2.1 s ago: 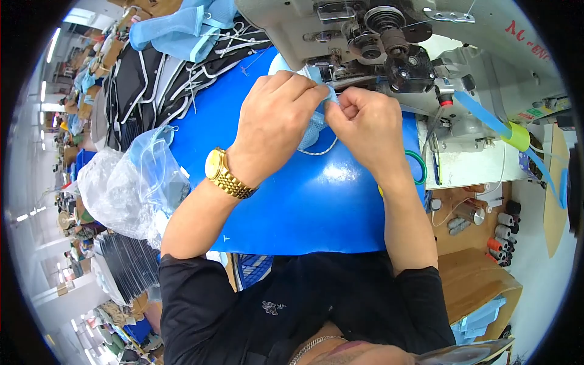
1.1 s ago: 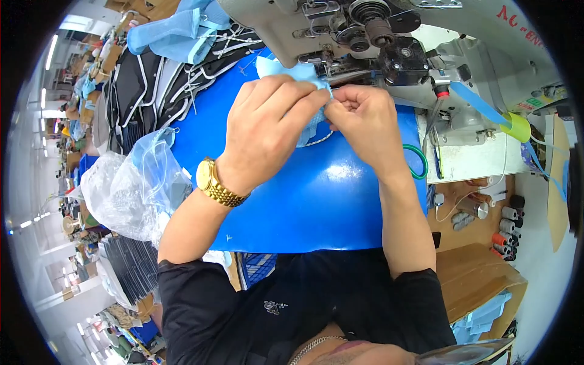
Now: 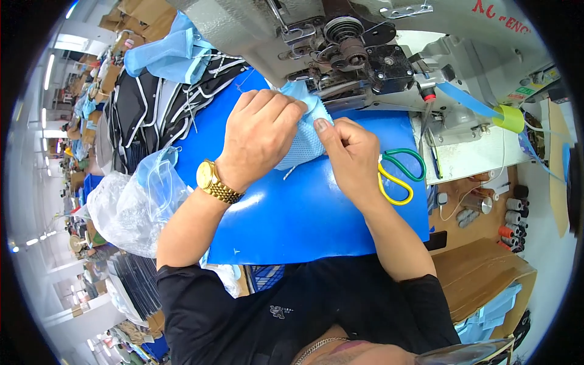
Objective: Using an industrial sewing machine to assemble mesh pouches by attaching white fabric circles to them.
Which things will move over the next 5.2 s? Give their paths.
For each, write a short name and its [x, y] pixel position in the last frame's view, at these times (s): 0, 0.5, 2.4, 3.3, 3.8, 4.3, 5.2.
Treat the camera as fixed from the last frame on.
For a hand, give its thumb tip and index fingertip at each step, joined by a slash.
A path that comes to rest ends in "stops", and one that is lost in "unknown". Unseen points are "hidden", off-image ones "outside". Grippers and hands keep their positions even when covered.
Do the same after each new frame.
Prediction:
light blue mesh pouch: [304, 126] [300, 126] [299, 119] [301, 118] [303, 116] [302, 111] [296, 98]
left hand: [292, 119]/[301, 110] [289, 116]/[304, 105] [295, 116]/[309, 104] [293, 116]/[309, 104] [295, 127]/[304, 113] [300, 118]/[304, 110] [305, 118]/[309, 111]
right hand: [314, 134]/[323, 136] [313, 125]/[311, 126] [320, 118]/[334, 128] [314, 122]/[324, 125] [317, 127]/[317, 122] [320, 121]/[320, 119] [320, 116]/[321, 114]

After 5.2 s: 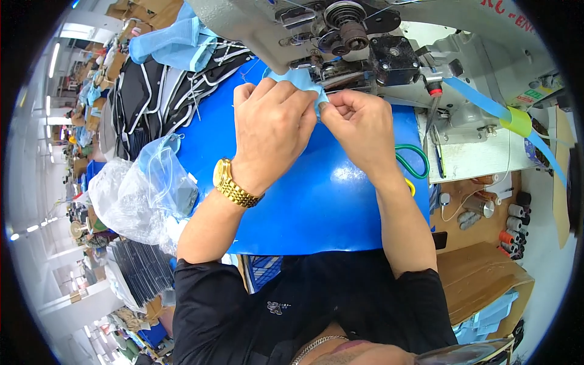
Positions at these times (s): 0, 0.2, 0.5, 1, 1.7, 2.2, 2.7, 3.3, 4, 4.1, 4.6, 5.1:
light blue mesh pouch: [300, 86] [298, 81] [297, 82] [290, 77] [295, 101] [294, 99] [290, 94] [290, 108] [298, 105] [297, 105] [298, 109] [302, 110]
left hand: [309, 107]/[313, 100] [313, 106]/[316, 98] [315, 104]/[317, 97] [315, 97]/[316, 92] [303, 121]/[308, 109] [303, 120]/[305, 113] [308, 117]/[312, 109] [283, 112]/[274, 97] [305, 114]/[312, 98] [304, 116]/[314, 100] [312, 112]/[318, 93] [309, 112]/[316, 96]
right hand: [325, 105]/[326, 104] [327, 104]/[327, 105] [328, 103]/[327, 107] [329, 98]/[331, 104] [327, 95]/[326, 102] [326, 97]/[324, 103] [328, 93]/[326, 99] [390, 116]/[393, 106] [321, 128]/[322, 101] [318, 125]/[319, 100] [320, 123]/[316, 101] [319, 128]/[308, 101]

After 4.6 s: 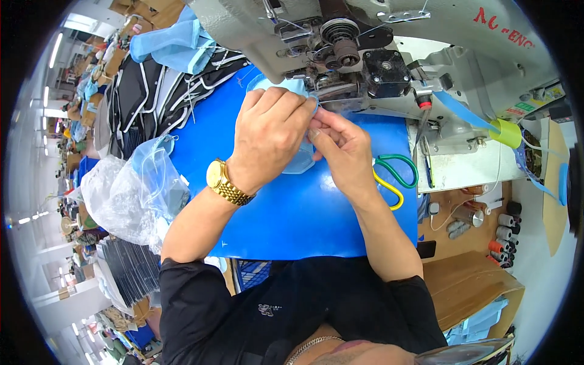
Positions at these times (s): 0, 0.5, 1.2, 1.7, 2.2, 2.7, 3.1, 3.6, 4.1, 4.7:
light blue mesh pouch: [292, 117] [296, 118] [292, 111] [291, 111] [289, 106] [279, 88] [279, 92] [282, 89] [271, 102] [297, 100]
left hand: [305, 120]/[311, 102] [302, 120]/[310, 105] [308, 119]/[311, 110] [304, 118]/[310, 107] [310, 111]/[315, 104] [315, 113]/[312, 100] [316, 114]/[317, 102] [313, 113]/[317, 107] [294, 119]/[300, 101] [311, 113]/[319, 99]
right hand: [313, 131]/[310, 109] [311, 136]/[302, 110] [314, 133]/[303, 109] [318, 130]/[306, 107] [347, 143]/[336, 119] unknown

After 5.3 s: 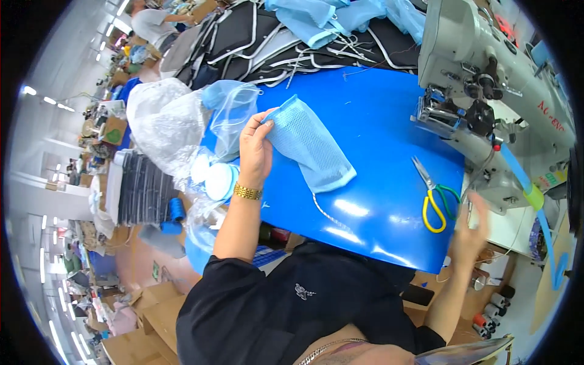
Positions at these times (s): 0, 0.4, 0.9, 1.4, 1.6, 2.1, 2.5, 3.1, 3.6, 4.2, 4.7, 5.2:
light blue mesh pouch: [308, 144] [328, 233] [322, 281] [337, 198] [317, 86] outside stops
scissors with green and yellow handles: [433, 191] [433, 191] [433, 191] [433, 191] [433, 191] [433, 191] [431, 186] [422, 193] [438, 171] stops
left hand: [273, 122]/[276, 112] [285, 161]/[296, 153] [327, 193]/[340, 192] [336, 208]/[339, 190] [319, 100]/[322, 88] [372, 142]/[369, 138] [376, 147]/[372, 147] [371, 145]/[369, 146] [373, 147]/[369, 146] [374, 147]/[370, 148] [383, 135]/[381, 132] [427, 116]/[418, 110]
right hand: [473, 210]/[478, 196] [404, 197]/[410, 176] [366, 213]/[368, 215] [399, 186]/[404, 174] [397, 204]/[401, 194] [387, 206]/[390, 198] [439, 200]/[442, 191] [411, 201]/[417, 183] [440, 170]/[424, 159] [445, 167]/[427, 161] stops

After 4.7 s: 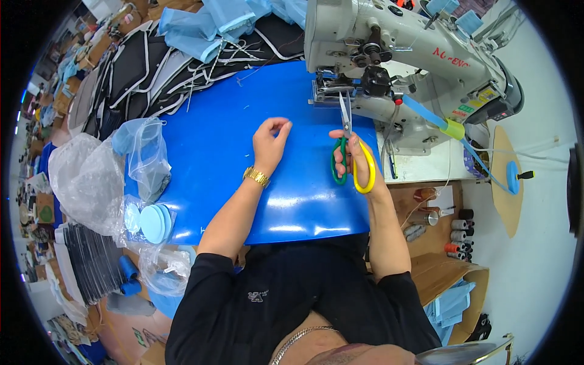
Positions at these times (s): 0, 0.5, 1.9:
scissors with green and yellow handles: [349, 141] [353, 140] [340, 160]
left hand: [290, 126]/[287, 124] [327, 95]/[317, 93] [327, 98]/[315, 88]
right hand: [356, 133]/[333, 135] [357, 133]/[334, 138] [375, 144]/[386, 125]

